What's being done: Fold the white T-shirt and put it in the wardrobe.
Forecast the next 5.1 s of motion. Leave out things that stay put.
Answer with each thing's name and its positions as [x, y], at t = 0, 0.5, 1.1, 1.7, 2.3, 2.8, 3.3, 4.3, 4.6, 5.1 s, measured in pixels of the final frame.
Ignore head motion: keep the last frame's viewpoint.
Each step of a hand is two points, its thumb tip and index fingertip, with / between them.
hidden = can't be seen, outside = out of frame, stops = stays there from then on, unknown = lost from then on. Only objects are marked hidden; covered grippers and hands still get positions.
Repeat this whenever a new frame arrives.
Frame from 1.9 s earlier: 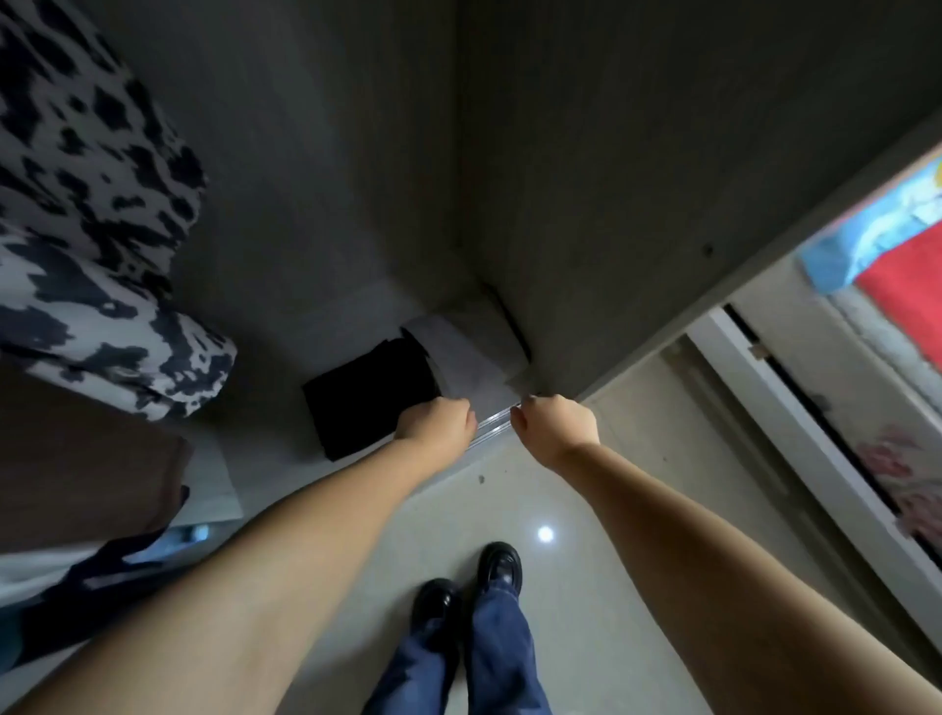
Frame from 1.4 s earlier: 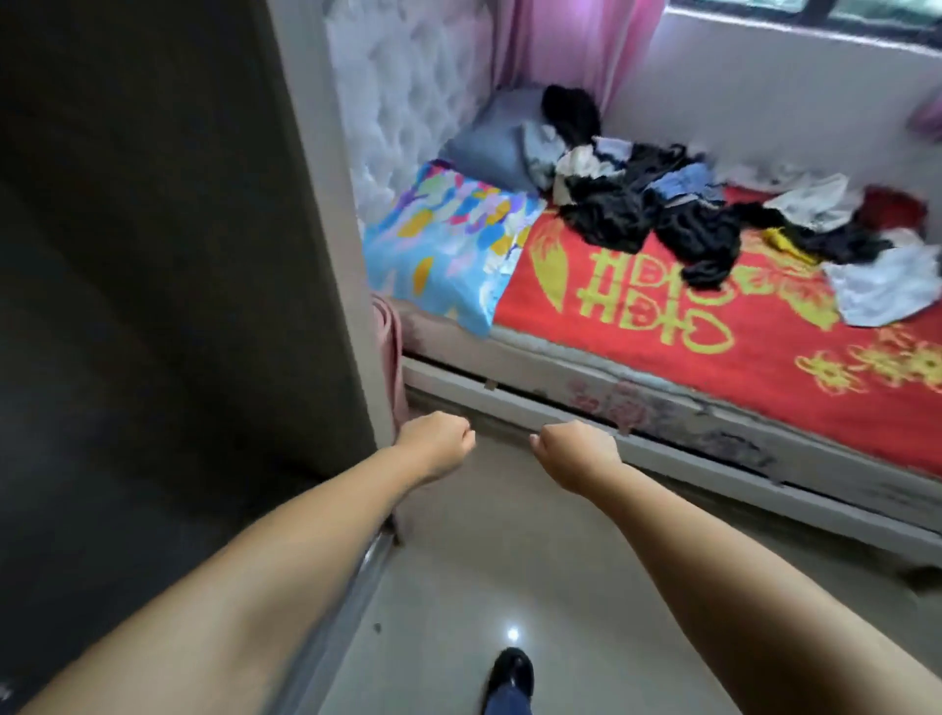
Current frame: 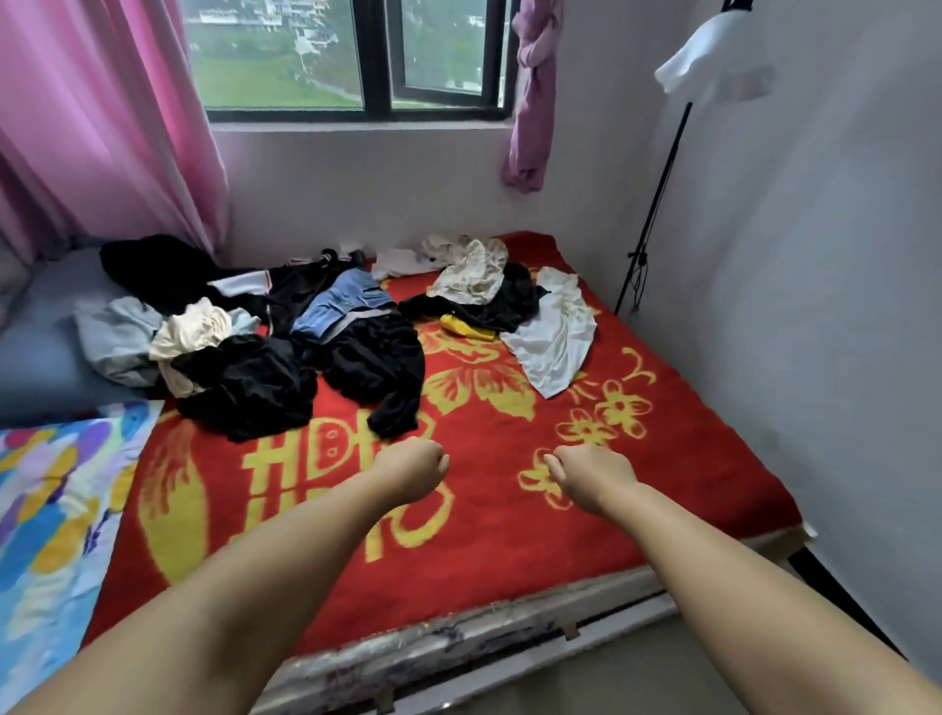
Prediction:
white sleeveless T-shirt: [553, 336] [553, 336] [553, 336] [538, 336] [519, 320] [478, 298] [482, 255] [481, 246] [452, 262] [480, 288]
left hand: [445, 448]/[425, 471] [493, 410]/[484, 424] [507, 445]/[486, 423] [501, 443]/[484, 424] [450, 342]/[459, 342] [444, 197]/[434, 212] [439, 144]/[440, 167] [471, 218]/[467, 233] [415, 145]/[424, 150] [453, 153]/[456, 177]
right hand: [546, 451]/[561, 470] [587, 404]/[594, 417] [535, 405]/[530, 385] [500, 392]/[507, 399] [458, 312]/[458, 323] [503, 225]/[477, 207] [518, 76]/[504, 100] [463, 60]/[448, 69] [475, 226]/[468, 242] [477, 127]/[464, 151]

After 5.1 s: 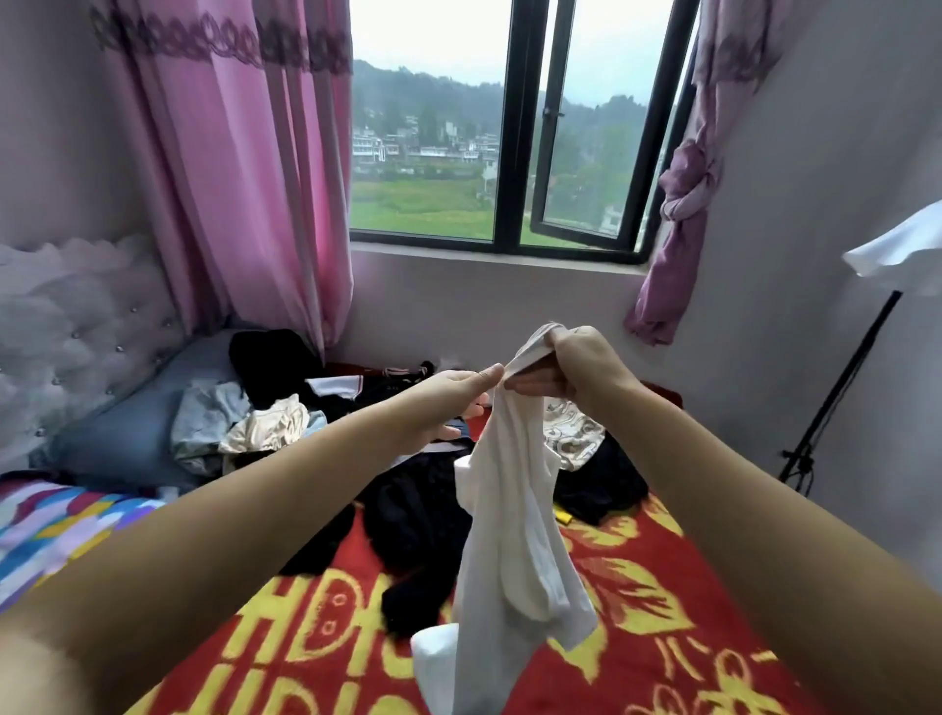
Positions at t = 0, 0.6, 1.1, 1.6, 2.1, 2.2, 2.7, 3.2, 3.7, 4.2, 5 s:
white sleeveless T-shirt: [511, 545] [515, 524] [439, 521] [534, 506] [511, 530] [511, 529] [557, 526] [592, 508] [552, 492] [535, 512] [528, 480]
left hand: [506, 367]/[509, 391] [508, 389]/[522, 395] [484, 355]/[497, 365] [519, 377]/[520, 389] [547, 309]/[556, 344] [539, 359]/[551, 377] [462, 448]/[458, 446] [435, 360]/[427, 379] [461, 337]/[430, 340] [535, 345]/[542, 355] [528, 344]/[530, 344]
right hand: [549, 336]/[526, 361] [531, 414]/[516, 332] [499, 360]/[507, 378] [578, 263]/[561, 290] [575, 291]/[586, 322] [577, 275]/[576, 309] [587, 291]/[587, 319] [659, 303]/[653, 320] [719, 306]/[718, 331] [564, 325]/[562, 355] [609, 379]/[586, 377]

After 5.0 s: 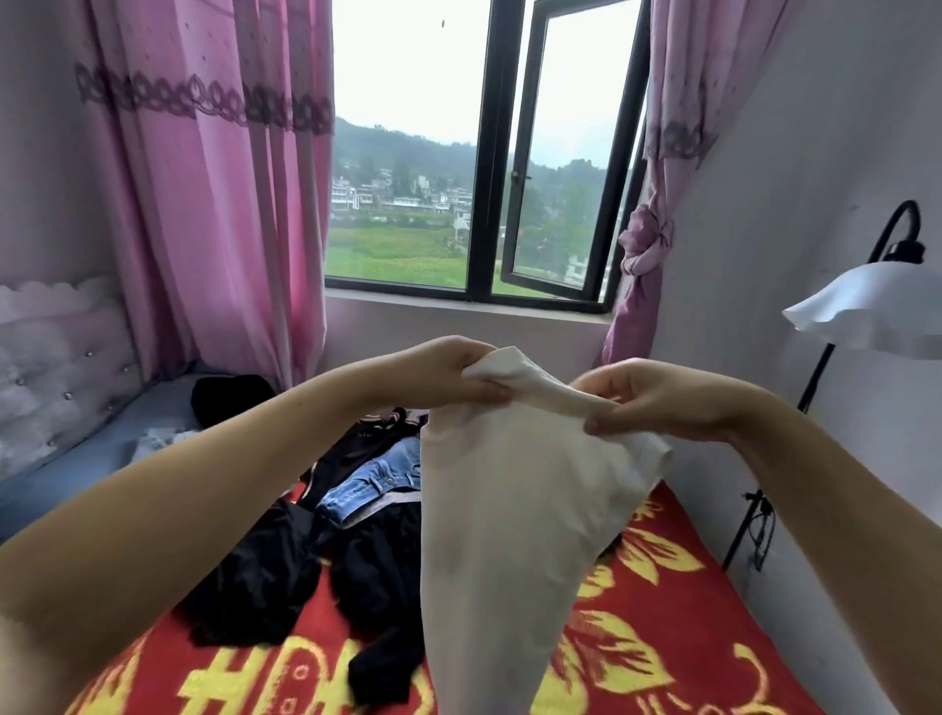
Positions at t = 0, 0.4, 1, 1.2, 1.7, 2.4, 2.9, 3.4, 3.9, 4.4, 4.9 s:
white sleeveless T-shirt: [508, 531] [542, 549] [526, 491] [550, 430] [522, 697] outside outside outside outside outside outside
left hand: [506, 396]/[508, 396] [554, 379]/[530, 382] [558, 310]/[536, 310] [563, 308]/[538, 308] outside outside outside outside outside outside outside
right hand: [583, 429]/[562, 428] [611, 404]/[611, 424] [632, 339]/[627, 347] [648, 326]/[641, 336] outside outside [580, 700]/[572, 694] [561, 594]/[557, 600] [570, 637]/[577, 609] outside outside

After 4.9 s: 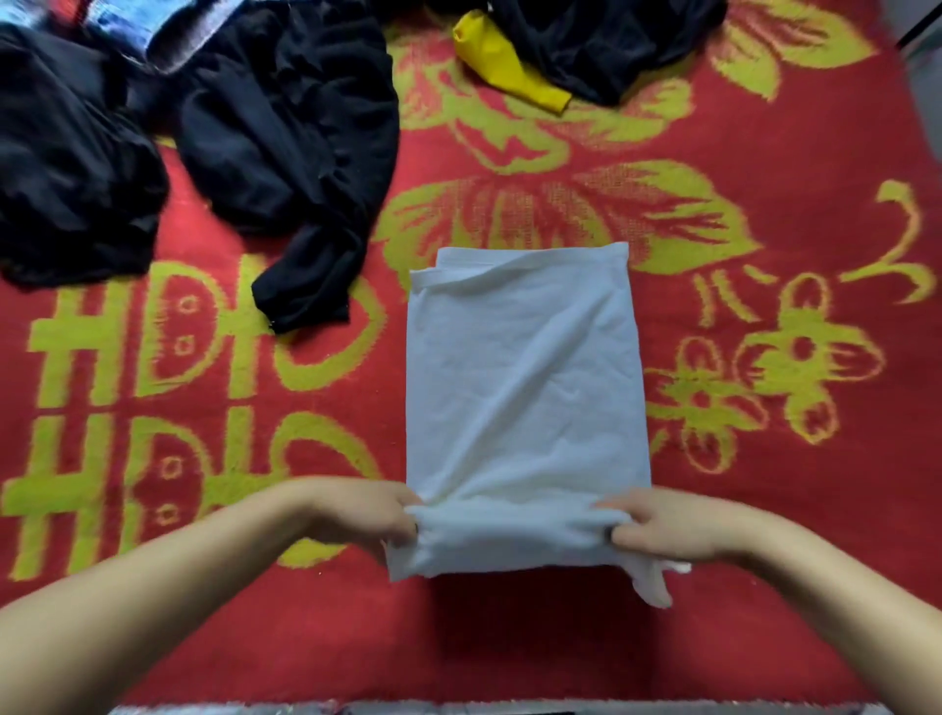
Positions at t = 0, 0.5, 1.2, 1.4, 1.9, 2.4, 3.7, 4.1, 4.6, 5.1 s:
white sleeveless T-shirt: [525, 420] [524, 376] [517, 440] [518, 386] [521, 375] [517, 370] hidden hidden hidden hidden
left hand: [405, 544]/[434, 561] [480, 472]/[478, 410] [390, 488]/[414, 507] [397, 332]/[416, 330] [435, 411]/[411, 366] [463, 426]/[497, 373] unknown
right hand: [611, 530]/[604, 549] [549, 468]/[545, 400] [634, 462]/[631, 472] [617, 320]/[595, 318] [581, 410]/[585, 365] [559, 438]/[532, 374] unknown

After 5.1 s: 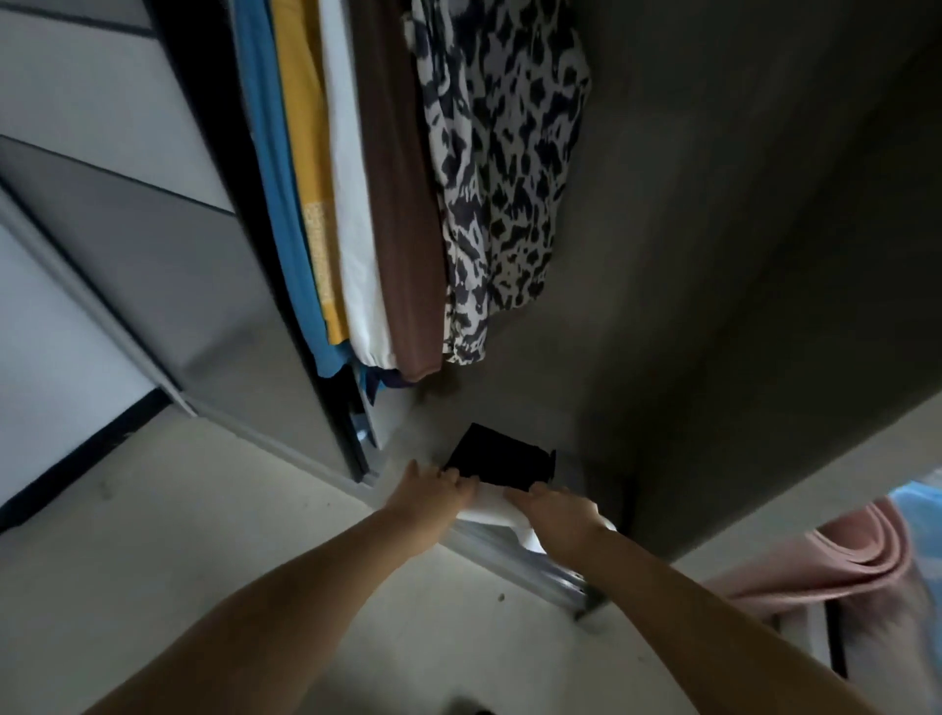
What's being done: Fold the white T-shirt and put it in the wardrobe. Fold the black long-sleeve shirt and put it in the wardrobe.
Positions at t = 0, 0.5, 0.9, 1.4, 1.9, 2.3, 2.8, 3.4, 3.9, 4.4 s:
white sleeveless T-shirt: [492, 507] [481, 443] [497, 432] [491, 460] [499, 437] [499, 437] [499, 437] hidden hidden hidden
left hand: [430, 505]/[468, 467] [448, 448]/[478, 440] [481, 430]/[501, 423] [467, 485]/[489, 467] [488, 479]/[493, 468] [506, 447]/[495, 452] [563, 452]/[555, 457] outside unknown
right hand: [553, 521]/[506, 483] [520, 481]/[501, 457] [522, 453]/[518, 436] [497, 499]/[501, 476] [504, 481]/[511, 478] [525, 457]/[531, 472] [614, 512]/[610, 530] outside unknown

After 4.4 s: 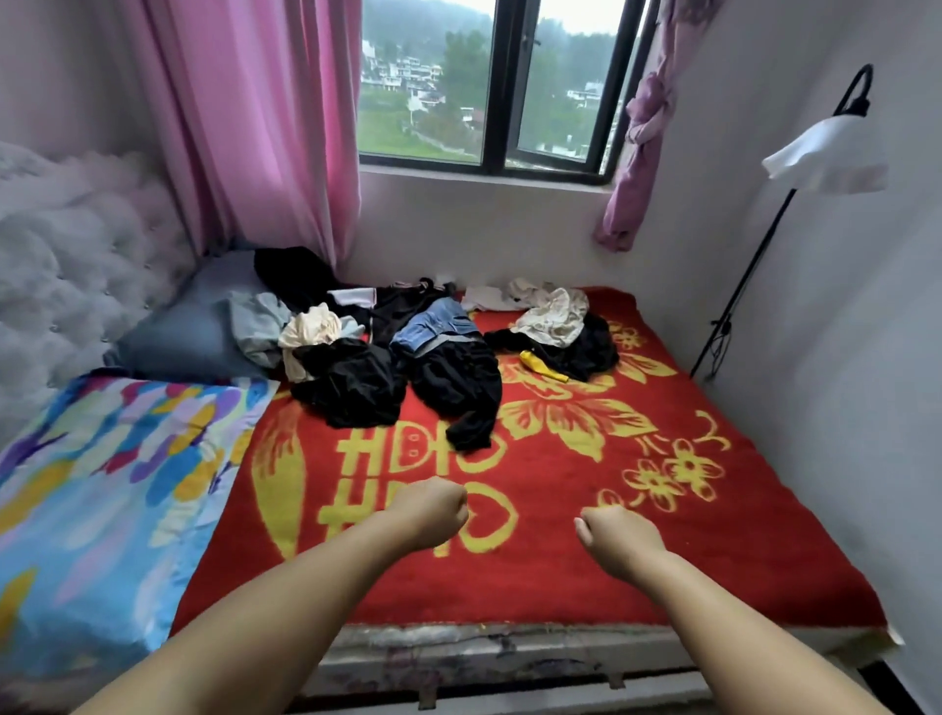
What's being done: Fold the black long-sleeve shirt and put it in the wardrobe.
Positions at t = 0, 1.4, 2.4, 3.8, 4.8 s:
black long-sleeve shirt: [458, 383] [458, 383] [498, 362] [508, 320] [495, 319]
left hand: [458, 499]/[444, 515] [479, 448]/[475, 422] [493, 365]/[491, 366] [458, 226]/[464, 230] [453, 217]/[460, 221]
right hand: [578, 513]/[597, 542] [513, 473]/[516, 450] [500, 319]/[496, 322] [558, 187]/[550, 177] [526, 173]/[529, 191]

